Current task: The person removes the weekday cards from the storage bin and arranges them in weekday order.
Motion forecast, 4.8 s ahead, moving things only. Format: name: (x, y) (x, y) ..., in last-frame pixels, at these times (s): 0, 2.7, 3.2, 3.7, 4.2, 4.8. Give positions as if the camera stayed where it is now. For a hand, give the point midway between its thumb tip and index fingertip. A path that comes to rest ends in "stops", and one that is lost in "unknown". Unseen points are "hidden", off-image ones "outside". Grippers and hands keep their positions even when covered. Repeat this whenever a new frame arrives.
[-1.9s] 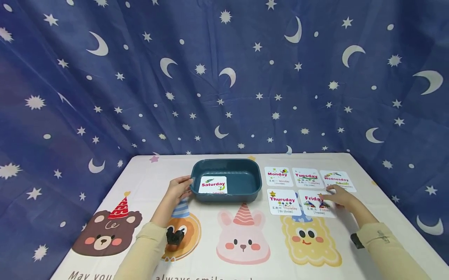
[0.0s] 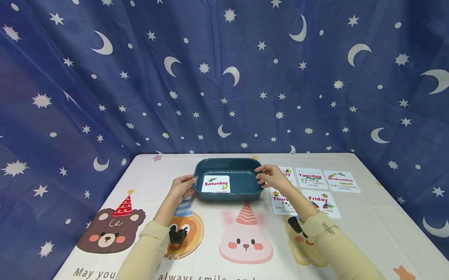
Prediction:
white Saturday card: (216, 184) hidden (214, 181) (216, 179) (221, 176) (230, 174)

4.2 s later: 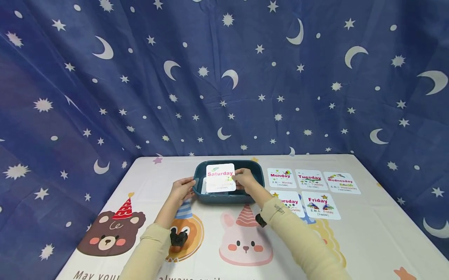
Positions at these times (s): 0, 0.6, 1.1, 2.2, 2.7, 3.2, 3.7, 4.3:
white Saturday card: (221, 178) (229, 176) (233, 178) (269, 183) (293, 185) (318, 187) (345, 194) (356, 198)
right hand: (232, 175) (240, 170) (245, 171) (280, 171) (302, 174) (328, 178) (355, 185) (363, 188)

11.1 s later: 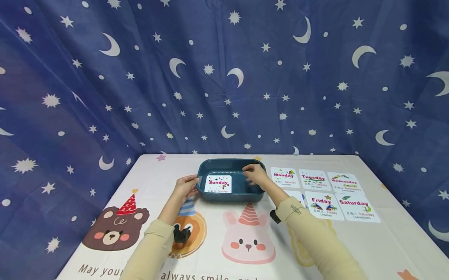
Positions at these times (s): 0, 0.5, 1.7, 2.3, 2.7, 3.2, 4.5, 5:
white Sunday card: (218, 184) (218, 184) (216, 182) (216, 181) (218, 181) (222, 179) (232, 176) (238, 183)
right hand: (243, 171) (236, 175) (226, 174) (226, 175) (227, 174) (232, 172) (244, 168) (249, 173)

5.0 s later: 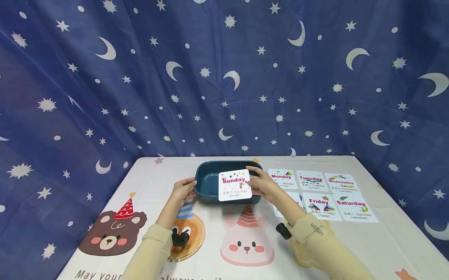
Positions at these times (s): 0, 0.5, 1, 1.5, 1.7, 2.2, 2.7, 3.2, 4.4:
white Sunday card: (235, 185) (245, 191) (261, 202) (277, 212) (283, 215) (293, 223) (297, 231) (297, 236) (297, 237)
right hand: (247, 175) (257, 181) (272, 190) (287, 200) (291, 203) (303, 212) (306, 221) (305, 225) (304, 225)

